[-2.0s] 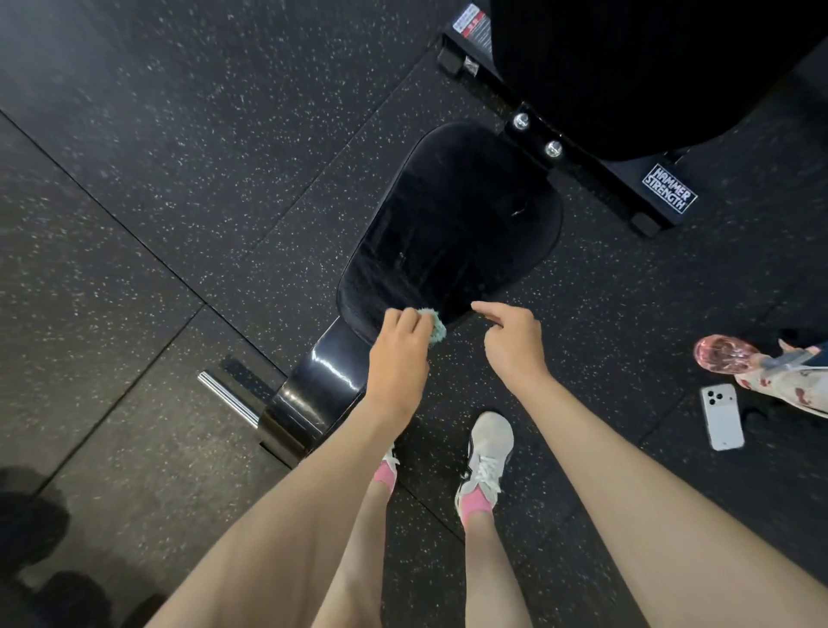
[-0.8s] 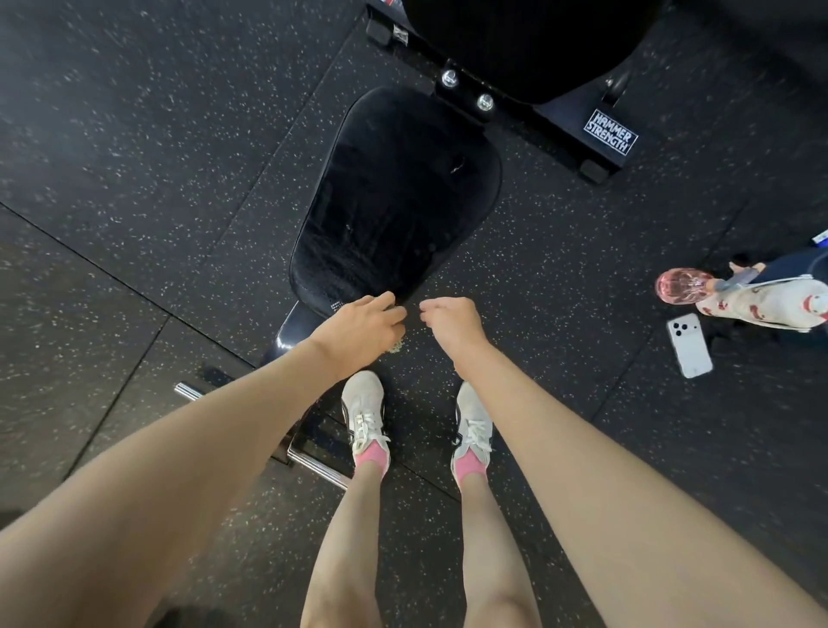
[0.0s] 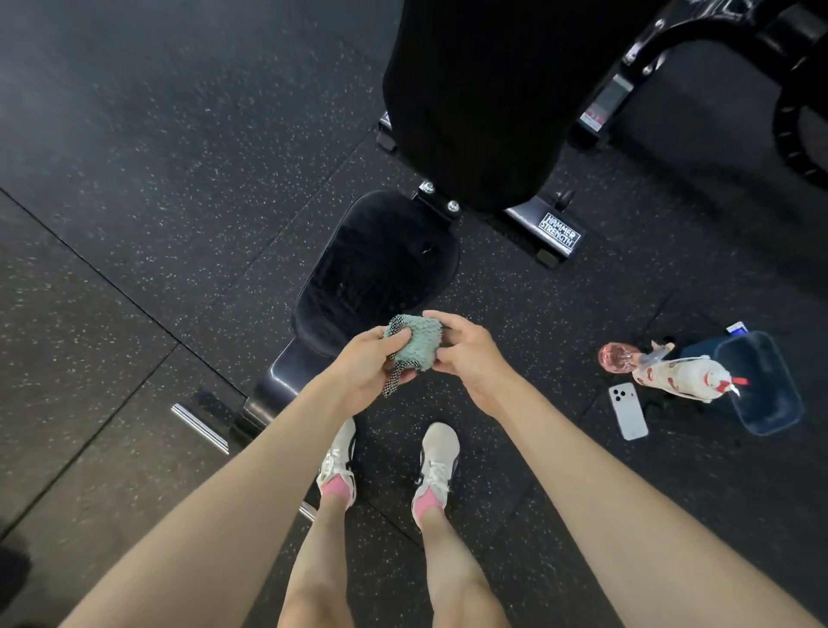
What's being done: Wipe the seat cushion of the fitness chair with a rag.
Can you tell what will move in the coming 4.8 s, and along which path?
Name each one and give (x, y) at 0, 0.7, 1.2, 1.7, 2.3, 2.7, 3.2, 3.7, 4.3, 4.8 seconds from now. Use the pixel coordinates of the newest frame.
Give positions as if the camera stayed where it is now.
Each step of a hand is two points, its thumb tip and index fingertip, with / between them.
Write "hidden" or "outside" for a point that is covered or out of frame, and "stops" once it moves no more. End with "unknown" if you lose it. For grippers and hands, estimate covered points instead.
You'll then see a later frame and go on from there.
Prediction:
green mesh rag: (414, 343) (440, 351) (438, 349) (434, 343) (449, 348) (451, 326) (414, 285) (382, 209) (405, 207) (422, 238)
left hand: (409, 333)/(418, 335) (429, 324)/(436, 331) (420, 333)/(428, 324) (413, 337)/(411, 322) (440, 341)/(448, 322) (433, 352)/(450, 322) (401, 311)/(411, 268) (376, 207)/(372, 207) (388, 215)/(395, 196) (399, 235)/(424, 224)
right hand: (439, 358)/(422, 317) (449, 344)/(450, 343) (455, 362)/(444, 343) (458, 367)/(450, 342) (458, 349)/(453, 343) (455, 306)/(437, 319) (415, 265)/(409, 272) (434, 268)/(435, 266) (448, 274)/(461, 260) (452, 284)/(461, 268)

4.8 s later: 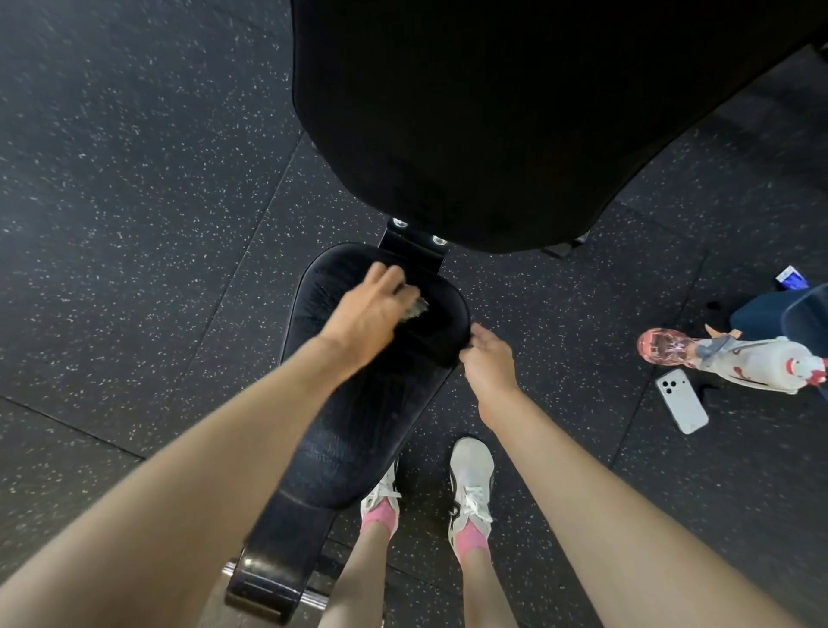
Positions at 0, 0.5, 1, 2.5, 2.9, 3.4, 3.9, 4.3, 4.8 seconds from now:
green mesh rag: (413, 306) (436, 280) (409, 261) (324, 277) (316, 306) (377, 328) (380, 313) (395, 353) (359, 365)
left hand: (380, 311)/(410, 283) (410, 293)/(419, 258) (378, 279)/(394, 242) (284, 308)/(322, 269) (275, 322)/(316, 292) (346, 350)/(371, 318) (357, 343)/(369, 304) (368, 380)/(389, 335) (327, 395)/(347, 353)
right hand: (470, 361)/(473, 327) (471, 365)/(470, 331) (466, 369)/(469, 342) (437, 379)/(470, 346) (427, 376)/(474, 342) (437, 380)/(471, 341) (443, 391)/(451, 366) (454, 397)/(450, 366) (438, 401)/(435, 376)

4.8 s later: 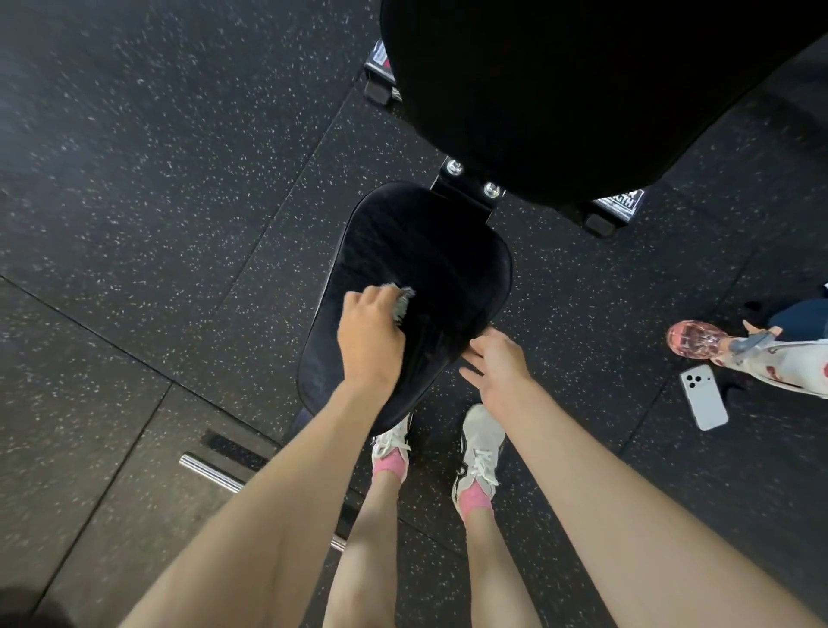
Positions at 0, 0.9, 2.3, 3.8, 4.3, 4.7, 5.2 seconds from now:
green mesh rag: (402, 302) (416, 302) (426, 333) (361, 341) (337, 319) (326, 358) (313, 347)
left hand: (369, 326)/(392, 289) (382, 320)/(408, 279) (390, 343)/(429, 318) (326, 336)/(365, 322) (297, 315)/(341, 305) (283, 359)/(330, 345) (273, 366)/(309, 336)
right hand: (473, 350)/(470, 328) (474, 358)/(464, 335) (462, 386)/(453, 384) (401, 414)/(432, 392) (402, 412)/(426, 394) (402, 411)/(416, 394) (407, 420)/(418, 399)

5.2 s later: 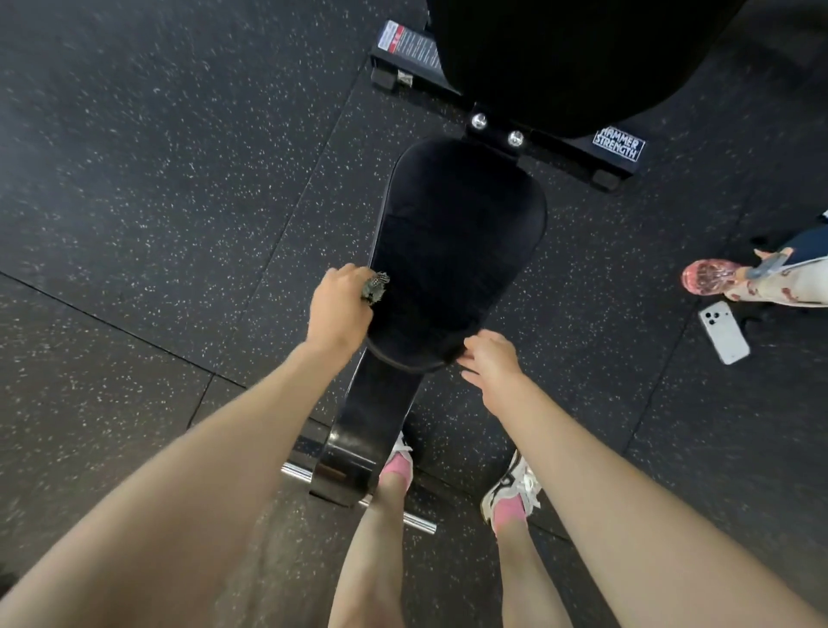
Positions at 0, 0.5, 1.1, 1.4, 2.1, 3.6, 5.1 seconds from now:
green mesh rag: (374, 287) (388, 335) (463, 374) (502, 329) (458, 353) (404, 321) (418, 179)
left hand: (341, 307)/(368, 279) (356, 350)/(385, 319) (433, 390)/(457, 360) (481, 332)/(498, 318) (427, 354)/(458, 345) (373, 311)/(410, 305) (389, 198)/(417, 178)
right hand: (467, 349)/(472, 334) (470, 347)/(471, 337) (485, 336)/(471, 338) (516, 324)/(487, 336) (505, 332)/(476, 338) (449, 309)/(462, 265) (480, 215)/(489, 173)

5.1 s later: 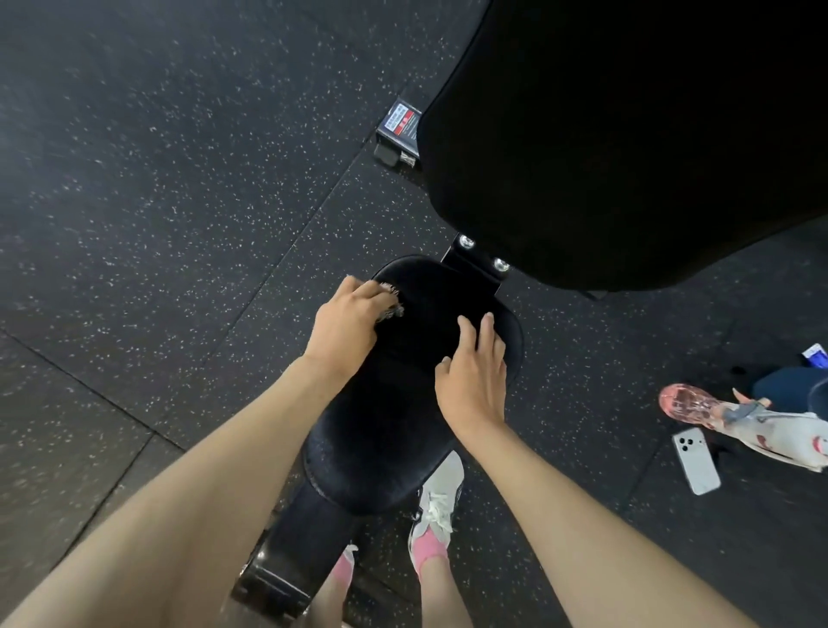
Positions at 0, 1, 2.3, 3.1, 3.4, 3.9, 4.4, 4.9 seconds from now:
green mesh rag: (391, 303) (363, 411) (461, 426) (549, 413) (535, 394) (525, 388) (476, 412) (503, 390)
left hand: (356, 319)/(390, 301) (327, 424)/(367, 402) (462, 431)/(463, 413) (567, 423)/(546, 415) (547, 412)/(530, 402) (527, 390)/(517, 389) (479, 416)/(467, 419) (498, 395)/(493, 402)
right hand: (449, 354)/(465, 310) (418, 414)/(420, 376) (478, 432)/(474, 396) (567, 413)/(554, 378) (549, 398)/(543, 366) (518, 347)/(504, 350) (497, 364)/(496, 337) (521, 356)/(495, 363)

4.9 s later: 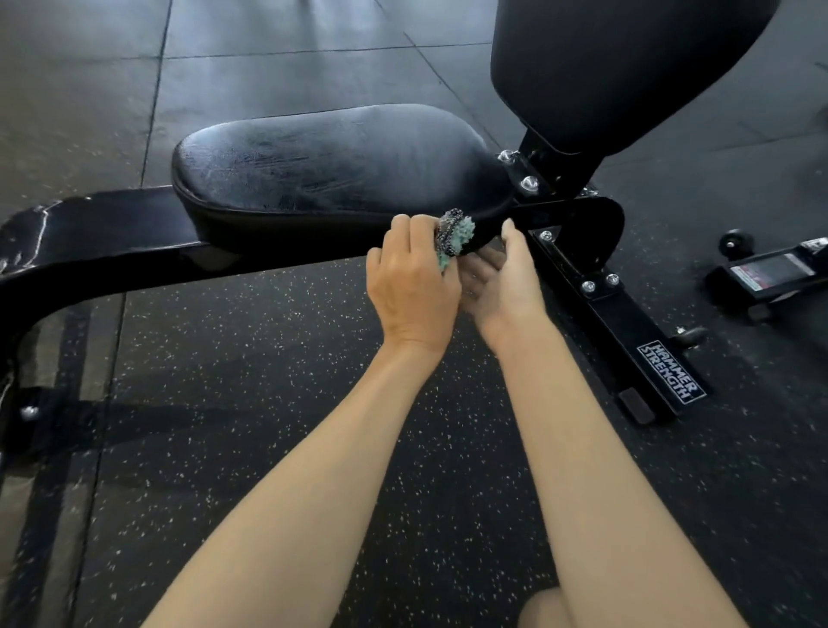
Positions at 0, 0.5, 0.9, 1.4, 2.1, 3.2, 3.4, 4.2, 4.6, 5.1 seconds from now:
green mesh rag: (453, 236) (318, 248) (398, 225) (279, 238) (186, 208) (358, 235) (266, 214) (467, 236) (461, 237) hidden
left hand: (443, 257)/(432, 236) (316, 259)/(297, 237) (392, 248)/(378, 220) (282, 264)/(257, 232) (193, 245)/(148, 201) (346, 269)/(343, 219) (260, 240)/(241, 187) (420, 247)/(461, 213) (419, 244)/(454, 226) (535, 190)/(562, 187)
right hand: (498, 223)/(464, 237) (442, 218)/(442, 243) (465, 224)/(535, 204) (375, 241)/(427, 197) (386, 279)/(407, 198) (425, 284)/(445, 202) (431, 277)/(427, 209) (493, 277)/(522, 213) (505, 265)/(525, 222) (580, 256)/(517, 245)

